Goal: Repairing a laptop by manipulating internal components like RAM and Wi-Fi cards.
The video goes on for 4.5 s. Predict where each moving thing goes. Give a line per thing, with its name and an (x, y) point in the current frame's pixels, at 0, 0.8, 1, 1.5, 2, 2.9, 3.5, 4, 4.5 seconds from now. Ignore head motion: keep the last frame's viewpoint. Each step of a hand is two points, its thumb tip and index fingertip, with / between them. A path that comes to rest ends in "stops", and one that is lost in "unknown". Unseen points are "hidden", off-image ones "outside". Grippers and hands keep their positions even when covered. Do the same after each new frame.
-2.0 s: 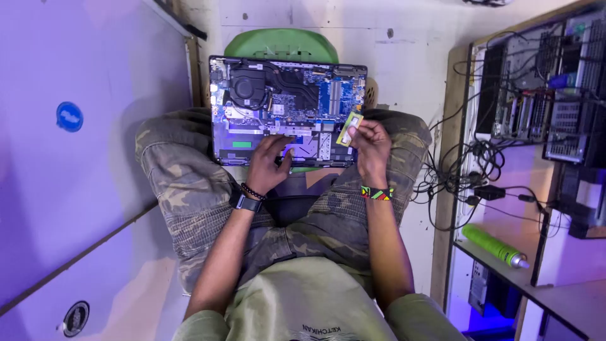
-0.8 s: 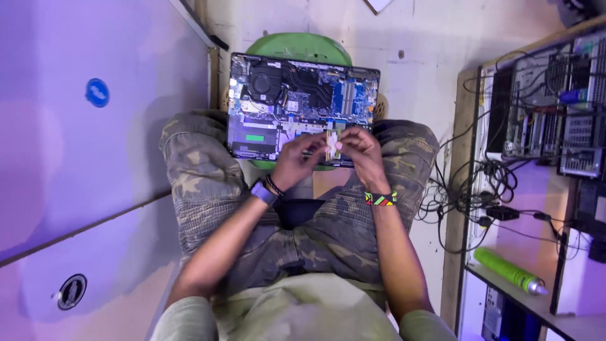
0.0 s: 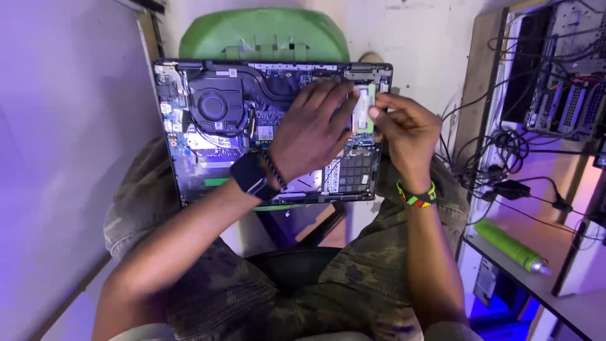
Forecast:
left hand: (352, 130)/(358, 97) (348, 129)/(358, 88) (348, 128)/(358, 87) (348, 131)/(358, 84) (346, 134)/(354, 87) (341, 130)/(353, 85) (274, 101)/(287, 79) (263, 170)/(254, 140) (281, 168)/(283, 158)
right hand: (370, 112)/(379, 95) (375, 111)/(385, 97) (374, 110)/(383, 96) (369, 105)/(376, 99) (364, 120)/(361, 105) (410, 104)/(404, 94) (384, 89)/(378, 77) (469, 83)/(490, 42) (343, 76)/(340, 71)

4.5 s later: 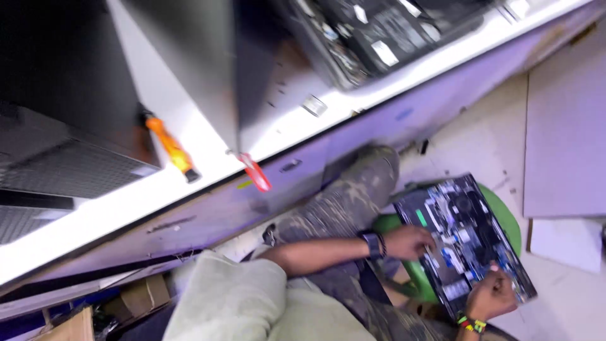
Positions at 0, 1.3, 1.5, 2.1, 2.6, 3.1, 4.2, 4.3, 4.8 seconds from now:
small M.2 card with white label: (314, 105) (455, 321) (485, 339) (559, 291) hidden hidden hidden hidden hidden
left hand: (425, 252)/(436, 250) (413, 263)/(435, 256) (424, 247)/(438, 254) (504, 195)/(489, 197) (488, 218)/(503, 213) (499, 209)/(506, 206) (501, 205)/(506, 206) (504, 206)/(508, 206) (498, 219)/(499, 212)
right hand: (496, 266)/(498, 262) (472, 317)/(473, 315) (504, 336)/(508, 334) (579, 265)/(588, 272) (512, 251)/(525, 254) (507, 265)/(515, 263) (505, 271)/(520, 269) (505, 259)/(538, 259) (512, 276)/(512, 276)

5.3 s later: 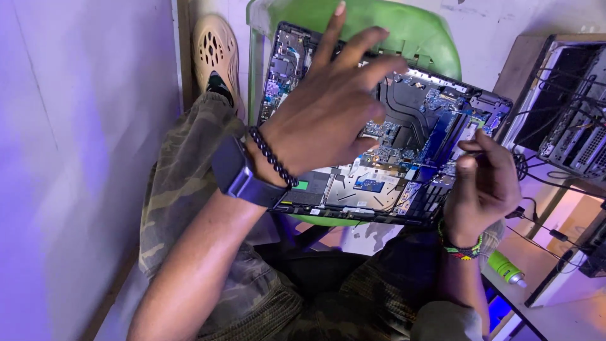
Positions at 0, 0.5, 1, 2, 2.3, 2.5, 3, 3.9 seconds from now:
small M.2 card with white label: hidden (461, 160) (461, 161) (467, 154) (459, 159) (452, 154) (360, 108) (395, 108)
left hand: (376, 149)/(368, 130) (392, 141)/(361, 120) (421, 107)/(410, 88) (409, 60)/(409, 49) (409, 61)/(410, 50) (408, 46)/(410, 37) outside outside
right hand: (465, 156)/(481, 135) (467, 157)/(476, 153) (463, 164)/(489, 165) (475, 157)/(491, 141) (467, 164)/(485, 148) (460, 158)/(478, 143) (369, 99)/(369, 94) (403, 109)/(413, 101)

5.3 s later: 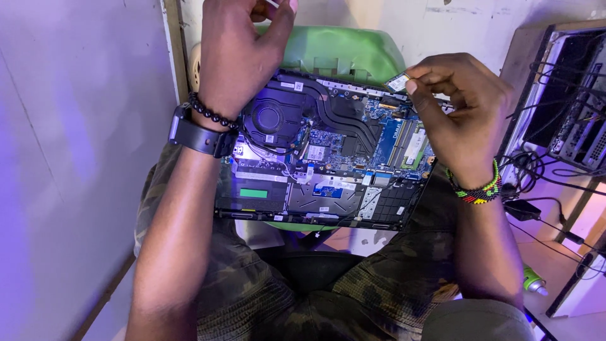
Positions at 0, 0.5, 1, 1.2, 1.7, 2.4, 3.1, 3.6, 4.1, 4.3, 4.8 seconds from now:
small M.2 card with white label: (399, 83) (374, 94) (350, 128) (351, 132) (365, 127) (389, 114) hidden hidden (438, 35) (435, 41) (403, 49)
left hand: (291, 4)/(288, 7) (341, 53)/(346, 35) (349, 61)/(349, 42) (347, 60)/(348, 41) (336, 48)/(340, 29) (323, 43)/(324, 29) (318, 43)/(322, 32) (314, 44)/(317, 35) (322, 49)/(324, 38) stops
right hand: (412, 77)/(411, 75) (384, 86)/(381, 83) (353, 124)/(353, 117) (355, 129)/(355, 123) (370, 121)/(370, 116) (394, 105)/(397, 102) (469, 41)/(477, 42) (468, 47)/(472, 50) (455, 26)/(459, 39) (444, 34)/(455, 51) (411, 43)/(420, 38)

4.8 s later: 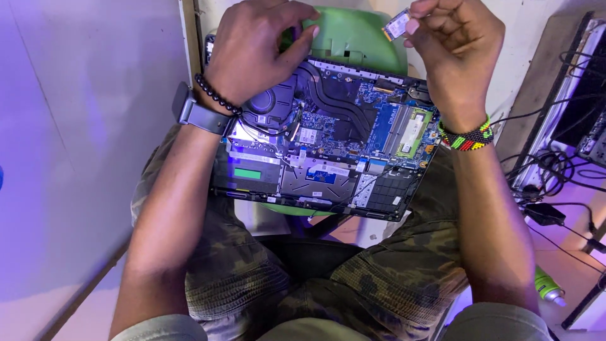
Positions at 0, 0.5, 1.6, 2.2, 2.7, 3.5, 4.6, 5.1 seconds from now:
small M.2 card with white label: (397, 26) (337, 60) (335, 50) (343, 43) stops
left hand: (312, 29)/(317, 16) (302, 29)/(304, 17) (334, 81)/(346, 34) (343, 59)/(343, 23) (344, 63)/(349, 34) (345, 70)/(347, 25) (344, 73)/(347, 19) (341, 65)/(333, 41)
right hand: (406, 19)/(414, 12) (341, 54)/(344, 42) (346, 43)/(353, 18) (355, 37)/(360, 14) (350, 52)/(356, 30) (356, 47)/(362, 26) (351, 55)/(362, 38) (354, 47)/(355, 31)

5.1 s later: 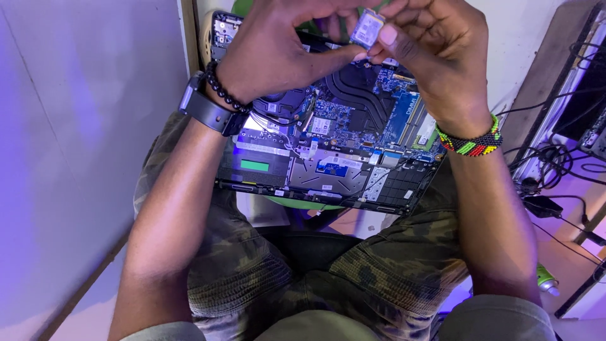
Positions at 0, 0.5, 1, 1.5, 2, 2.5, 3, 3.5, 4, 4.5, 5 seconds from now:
small M.2 card with white label: (366, 29) (376, 21) (377, 19) (371, 22) (369, 23) (373, 23) (372, 28) (396, 16) (388, 18) (385, 19) (359, 37)
left hand: (364, 51)/(358, 23) (363, 38)/(369, 2) (368, 40)/outside (371, 43)/outside (369, 45)/(373, 2) (372, 52)/(369, 6) (375, 56)/(363, 20) (349, 132)/(316, 99) (323, 123)/(304, 98) (323, 127)/(297, 106) (326, 105)/(306, 98)
right hand: (381, 31)/(382, 13) (388, 26)/(402, 9) (391, 20)/(399, 8) (384, 28)/(398, 15) (381, 31)/(395, 18) (385, 32)/(398, 16) (381, 39)/(409, 6) (406, 17)/outside (402, 16)/outside (396, 18)/outside (369, 39)/(388, 12)

